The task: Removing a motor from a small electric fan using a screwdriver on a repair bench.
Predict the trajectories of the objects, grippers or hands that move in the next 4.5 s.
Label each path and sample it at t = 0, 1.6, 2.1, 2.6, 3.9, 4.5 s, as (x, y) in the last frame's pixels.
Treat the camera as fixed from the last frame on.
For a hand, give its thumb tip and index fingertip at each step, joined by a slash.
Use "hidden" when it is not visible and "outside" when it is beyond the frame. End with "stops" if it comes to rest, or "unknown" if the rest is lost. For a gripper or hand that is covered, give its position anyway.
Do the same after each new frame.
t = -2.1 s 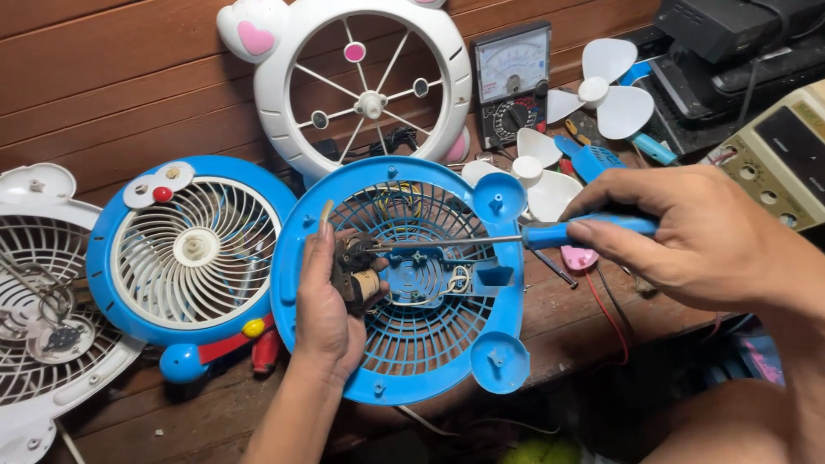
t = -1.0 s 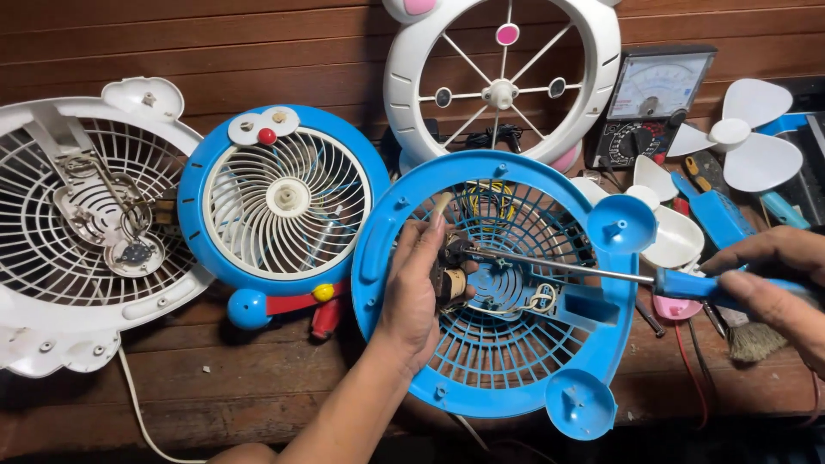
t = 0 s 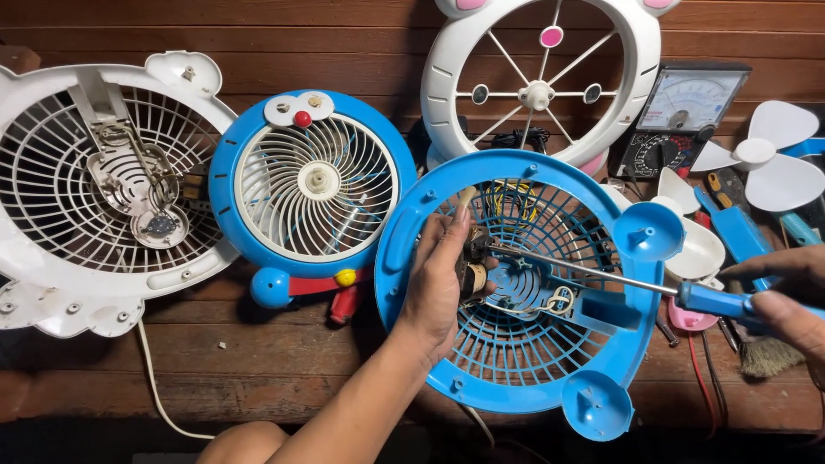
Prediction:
blue-handled screwdriver: (677, 293) (681, 282) (672, 292) (804, 227) (651, 329) (693, 352)
fan motor stator with coil: (470, 271) (471, 262) (473, 264) (467, 264) (479, 276) (492, 289)
motor rotor with shaft and bracket: (480, 245) (480, 236) (482, 238) (478, 240) (492, 253) (508, 265)
left hand: (462, 214)/(476, 193) (462, 204)/(477, 192) (463, 206)/(479, 199) (455, 208)/(469, 216) (467, 218)/(479, 195) (490, 235)/(507, 249)
right hand: (761, 307)/(727, 292) (802, 281)/(732, 301) (730, 300)/(723, 273) outside (656, 323)/(672, 306) (535, 275)/(561, 292)

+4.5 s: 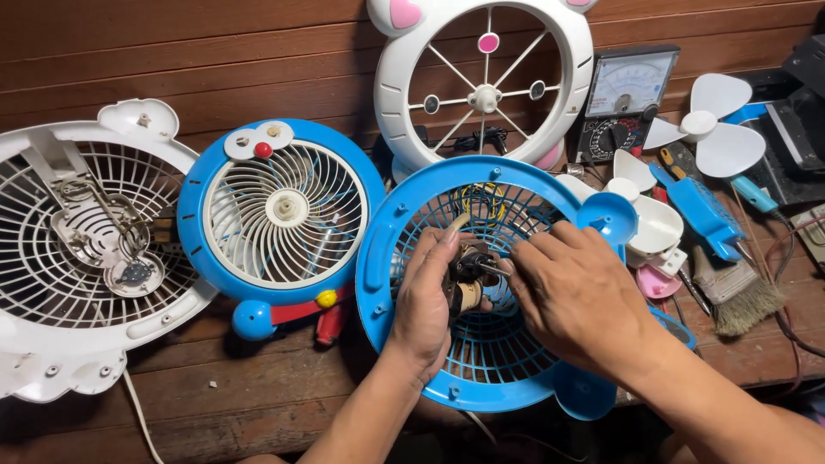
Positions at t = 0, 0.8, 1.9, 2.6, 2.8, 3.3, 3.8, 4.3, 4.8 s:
right hand: (502, 267)/(529, 280) (496, 272)/(495, 256) (520, 252)/(522, 265) (513, 276)/(506, 260) (505, 276)/(498, 258) (507, 272)/(511, 265) (522, 245)/(535, 289) (506, 259)/(533, 296) (510, 265)/(490, 258)

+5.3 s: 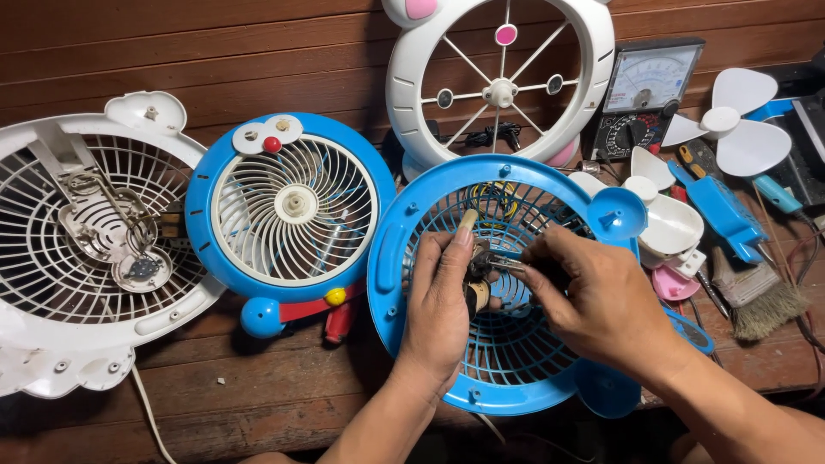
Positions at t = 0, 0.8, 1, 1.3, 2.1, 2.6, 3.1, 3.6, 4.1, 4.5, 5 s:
blue-handled screwdriver: (674, 321) (632, 298) (626, 295) (618, 290) (762, 225) (636, 307) (635, 308) (659, 307) (646, 330) (658, 317) (628, 314)
fan motor stator with coil: (476, 284) (439, 273) (442, 270) (446, 268) (453, 270) (455, 272) (456, 272) (458, 263) (468, 261) (469, 263) (452, 267)
motor rotor with shaft and bracket: (483, 260) (445, 248) (447, 245) (451, 242) (458, 244) (460, 246) (461, 247) (471, 253) (476, 251) (474, 253) (464, 253)
left hand: (464, 233)/(475, 246) (416, 220)/(437, 230) (414, 221)/(440, 227) (415, 214)/(447, 226) (418, 214)/(450, 224) (432, 218)/(442, 191) (432, 220)/(447, 197) (438, 229)/(464, 227) (453, 226)/(480, 226) (450, 220)/(485, 236) (434, 216)/(468, 221)
right hand: (517, 272)/(532, 269) (621, 263)/(630, 255) (616, 257)/(617, 237) (643, 312)/(661, 274) (781, 263)/(787, 231) (677, 339)/(659, 281) (678, 335)/(661, 281) (728, 324)/(702, 288) (695, 339)/(650, 338) (684, 334)/(675, 290) (712, 301)/(700, 357)

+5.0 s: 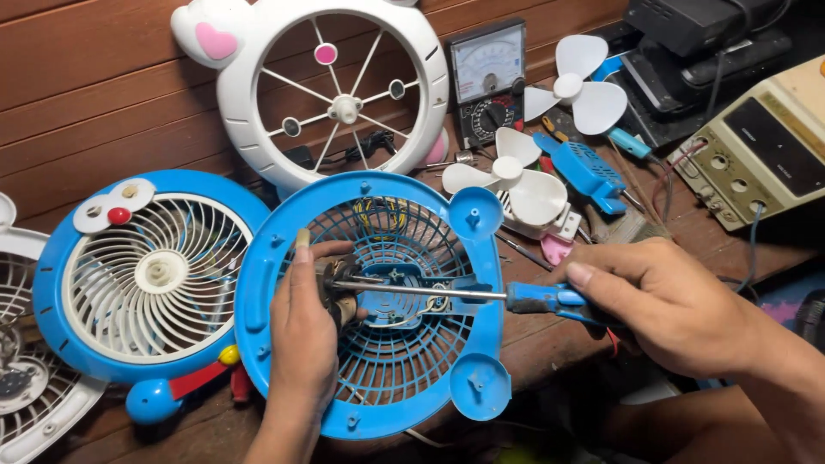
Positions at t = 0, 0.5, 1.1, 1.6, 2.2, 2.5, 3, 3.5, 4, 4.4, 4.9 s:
blue-handled screwdriver: (508, 296) (516, 280) (530, 279) (536, 278) (545, 254) (542, 257) (540, 262) (538, 265) (541, 271) (537, 272) (542, 278)
fan motor stator with coil: (338, 294) (339, 290) (343, 289) (349, 289) (345, 284) (345, 283) (350, 285) (346, 286) (349, 287) (350, 285) (355, 290)
motor rotor with shaft and bracket: (347, 277) (349, 273) (358, 271) (364, 269) (352, 254) (350, 253) (355, 255) (348, 255) (353, 257) (353, 256) (361, 261)
left hand: (300, 250)/(348, 242) (306, 246)/(358, 240) (301, 250)/(346, 216) (305, 252)/(352, 220) (330, 250)/(334, 200) (330, 250)/(330, 201) (333, 249)/(340, 205) (322, 250)/(328, 202) (329, 251)/(329, 203) (327, 250)/(328, 204) (335, 251)/(336, 205)
right hand: (569, 268)/(576, 320) (568, 307)/(561, 263) (594, 254)/(565, 278) (589, 269)/(564, 267) (596, 261)/(578, 238) (597, 257)/(573, 252) (585, 281)/(584, 247) (590, 258)/(561, 258) (584, 260)/(577, 285) (573, 270)/(575, 287) (555, 301)/(580, 278)

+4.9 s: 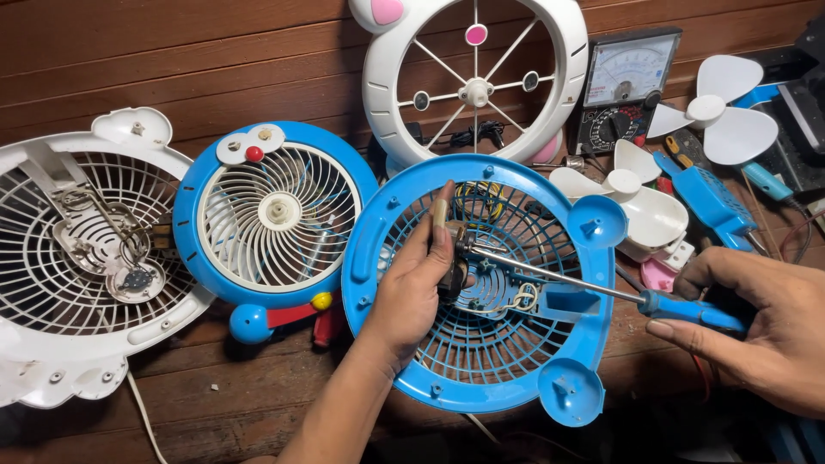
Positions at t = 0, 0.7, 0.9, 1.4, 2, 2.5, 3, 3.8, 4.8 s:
blue-handled screwdriver: (642, 302) (640, 302) (641, 304) (646, 300) (744, 245) (634, 300) (642, 287) (679, 346) (679, 346)
fan motor stator with coil: (452, 269) (453, 273) (455, 273) (459, 273) (449, 269) (457, 273) (469, 282) (481, 291) (468, 282)
motor rotor with shaft and bracket: (464, 242) (466, 245) (469, 245) (470, 246) (460, 254) (469, 259) (481, 264) stops
left hand: (447, 227)/(448, 185) (448, 230)/(449, 187) (453, 232)/(450, 188) (457, 234)/(455, 189) (440, 230)/(442, 191) (448, 234)/(452, 196) (464, 240)/(467, 198) (472, 251)/(474, 209) (460, 243)/(467, 205)
right hand: (652, 328)/(685, 311) (658, 313)/(662, 317) (640, 328)/(670, 293) (635, 328)/(650, 275) (719, 261)/(754, 245) (623, 316)/(647, 287) (624, 303)/(627, 237) (514, 274)/(520, 291) (486, 285)/(501, 254)

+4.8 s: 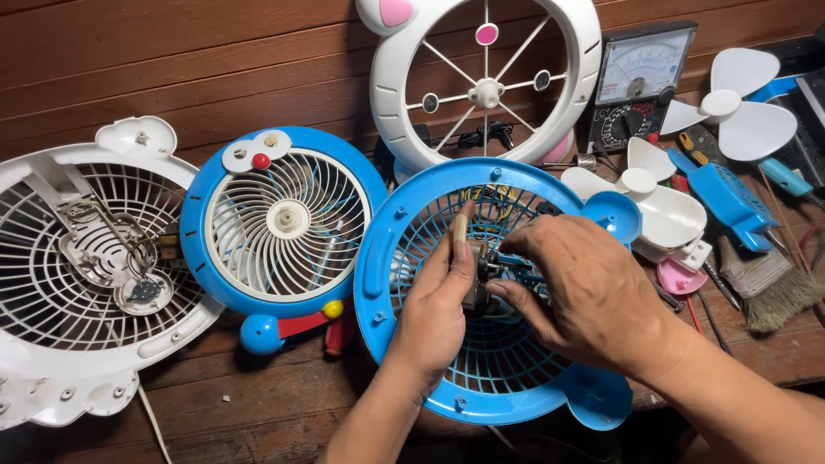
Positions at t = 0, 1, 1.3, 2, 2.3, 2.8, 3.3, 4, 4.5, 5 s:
fan motor stator with coil: (474, 281) (472, 282) (473, 283) (461, 276) (462, 278) (450, 271) (449, 273) (473, 296) (502, 299) (500, 306)
motor rotor with shaft and bracket: (490, 263) (487, 263) (489, 261) (486, 257) (503, 245) (694, 253) (621, 302) hidden hidden hidden
left hand: (466, 242)/(471, 203) (457, 242)/(465, 208) (464, 241)/(474, 211) (443, 232)/(468, 208) (444, 233)/(466, 208) (428, 227)/(453, 204) (424, 227)/(463, 212) (454, 236)/(508, 235) (494, 254)/(519, 226) (475, 252)/(497, 217)
right hand: (493, 284)/(507, 252) (513, 265)/(506, 266) (513, 270)/(511, 264) (526, 254)/(529, 254) (550, 245)/(550, 233) (749, 246)/(771, 241) (643, 301)/(640, 292) (628, 291)/(628, 276) (660, 256)/(678, 226) (521, 310)/(498, 264)

